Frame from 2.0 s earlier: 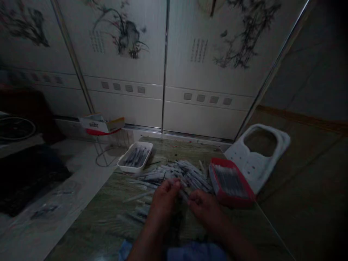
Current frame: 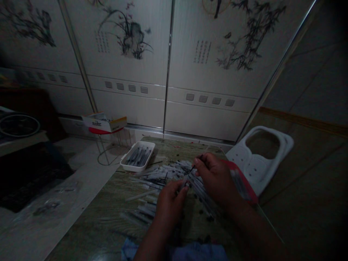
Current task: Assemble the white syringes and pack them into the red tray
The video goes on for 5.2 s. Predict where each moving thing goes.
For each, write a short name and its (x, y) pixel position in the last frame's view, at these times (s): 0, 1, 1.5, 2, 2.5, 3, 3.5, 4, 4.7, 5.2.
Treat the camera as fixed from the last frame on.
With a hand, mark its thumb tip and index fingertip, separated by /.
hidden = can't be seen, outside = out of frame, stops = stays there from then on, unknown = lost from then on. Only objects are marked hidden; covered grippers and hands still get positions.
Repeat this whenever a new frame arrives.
translucent white syringe barrel: (180, 188) (178, 186) (172, 183) (166, 181) (164, 180) (163, 180) (165, 180) (183, 186) (195, 190) (194, 191)
left hand: (188, 189)/(190, 184) (186, 185)/(186, 179) (181, 180)/(180, 175) (174, 177)/(174, 173) (169, 175)/(168, 172) (169, 175)/(168, 172) (172, 176)/(170, 172) (187, 189)/(190, 180) (189, 195)/(195, 184) (189, 197)/(196, 186)
right hand: (196, 160)/(195, 164) (205, 186)/(202, 186) (215, 210)/(213, 212) (209, 211)/(209, 212) (202, 202)/(199, 202) (186, 199)/(185, 202) (192, 197)/(191, 198) (207, 191)/(206, 190) (206, 191)/(204, 190) (205, 193)/(203, 193)

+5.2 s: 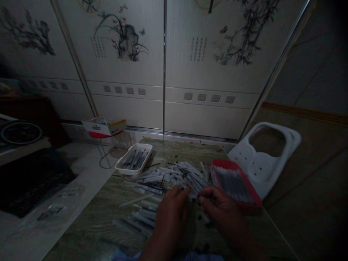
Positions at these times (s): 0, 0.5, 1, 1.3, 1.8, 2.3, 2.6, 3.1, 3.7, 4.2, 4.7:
translucent white syringe barrel: (190, 196) (191, 197) (192, 198) (193, 197) (193, 198) (194, 199) (194, 200) (195, 199) (194, 197) (182, 197) (178, 195)
left hand: (184, 202)/(192, 190) (186, 203)/(193, 194) (185, 205)/(192, 195) (185, 204)/(192, 195) (186, 204)/(193, 195) (186, 206)/(194, 196) (187, 207)/(195, 200) (188, 207)/(196, 200) (189, 203)/(196, 198) (174, 183)/(175, 181) (163, 179)/(168, 177)
right hand: (200, 198)/(199, 197) (199, 196)/(201, 205) (199, 197)/(202, 207) (202, 195)/(203, 207) (201, 196)/(206, 208) (201, 197)/(207, 209) (201, 197)/(204, 209) (201, 195)/(205, 209) (200, 194)/(203, 208) (196, 197)/(193, 209) (188, 207)/(189, 212)

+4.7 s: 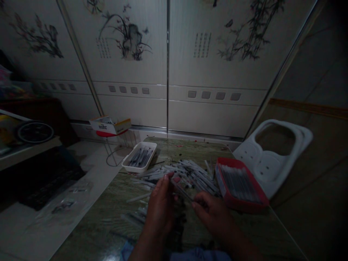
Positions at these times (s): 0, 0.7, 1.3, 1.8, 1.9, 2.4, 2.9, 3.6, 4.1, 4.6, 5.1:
translucent white syringe barrel: (184, 192) (186, 190) (187, 192) (162, 181) (162, 181) (165, 181) (170, 183) (184, 192) (187, 191) stops
left hand: (169, 176)/(173, 174) (170, 177)/(172, 175) (179, 180)/(180, 178) (157, 175)/(158, 174) (158, 175)/(159, 175) (161, 175)/(162, 175) (166, 176)/(166, 176) (175, 178)/(175, 177) (178, 179)/(181, 183) stops
right hand: (194, 204)/(194, 208) (199, 198)/(201, 212) (200, 196)/(197, 203) (210, 200)/(208, 201) (213, 205)/(211, 207) (213, 215)/(212, 217) (201, 204)/(200, 206) (198, 205)/(195, 204) (198, 201)/(195, 200) stops

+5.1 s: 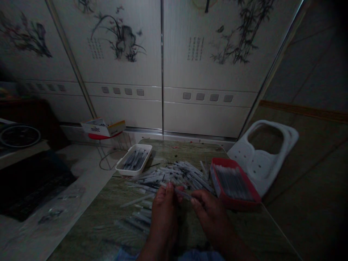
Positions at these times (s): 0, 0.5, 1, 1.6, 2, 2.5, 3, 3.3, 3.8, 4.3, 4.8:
translucent white syringe barrel: (183, 194) (182, 193) (195, 187) (221, 174) (227, 179) hidden hidden hidden hidden hidden hidden
left hand: (174, 183)/(176, 187) (172, 182)/(175, 186) (188, 196)/(191, 182) (190, 194)/(187, 175) (185, 191)/(181, 176) (177, 186)/(172, 175) (171, 182)/(166, 174) (162, 180)/(159, 175) (156, 179)/(153, 176) (151, 180)/(148, 177) (152, 181)/(149, 179)
right hand: (194, 200)/(189, 200) (192, 198)/(186, 198) (203, 191)/(197, 191) (229, 185)/(227, 183) (234, 185)/(233, 184) (231, 187)/(227, 181) (232, 183)/(227, 182) (214, 190)/(211, 192) (211, 210)/(211, 213) (184, 209)/(180, 210) (177, 206)/(176, 206)

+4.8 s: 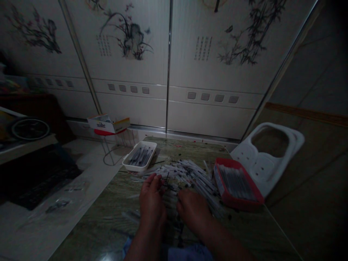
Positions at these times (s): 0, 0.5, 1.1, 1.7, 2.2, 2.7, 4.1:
translucent white syringe barrel: (173, 191) (174, 194) (172, 185) (164, 182) (163, 182) (158, 175) (174, 180)
left hand: (159, 176)/(156, 175) (160, 176)/(156, 174) (168, 175)/(168, 180) (157, 176)/(156, 176) (157, 176)/(156, 175) (164, 176)/(164, 174) (177, 187)/(183, 176)
right hand: (181, 202)/(180, 202) (189, 204)/(189, 206) (195, 195)/(192, 196) (182, 189)/(180, 190) (182, 193)/(182, 193) (200, 187)/(201, 193) (216, 183)/(218, 194)

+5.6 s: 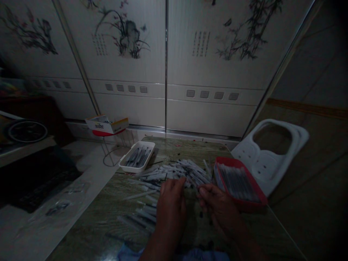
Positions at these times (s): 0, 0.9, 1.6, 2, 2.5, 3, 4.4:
translucent white syringe barrel: (184, 183) (193, 189) (194, 190) (194, 192) (197, 191) (199, 191) (185, 193)
left hand: (179, 194)/(188, 180) (185, 199)/(194, 183) (186, 201)/(194, 185) (187, 201)/(194, 185) (188, 201)/(198, 185) (190, 202)/(199, 187) (176, 180)/(177, 182)
right hand: (201, 189)/(199, 190) (201, 190)/(200, 192) (200, 191)/(199, 194) (198, 194)/(196, 190) (202, 191)/(204, 204) (206, 190)/(204, 203) (193, 202)/(191, 207)

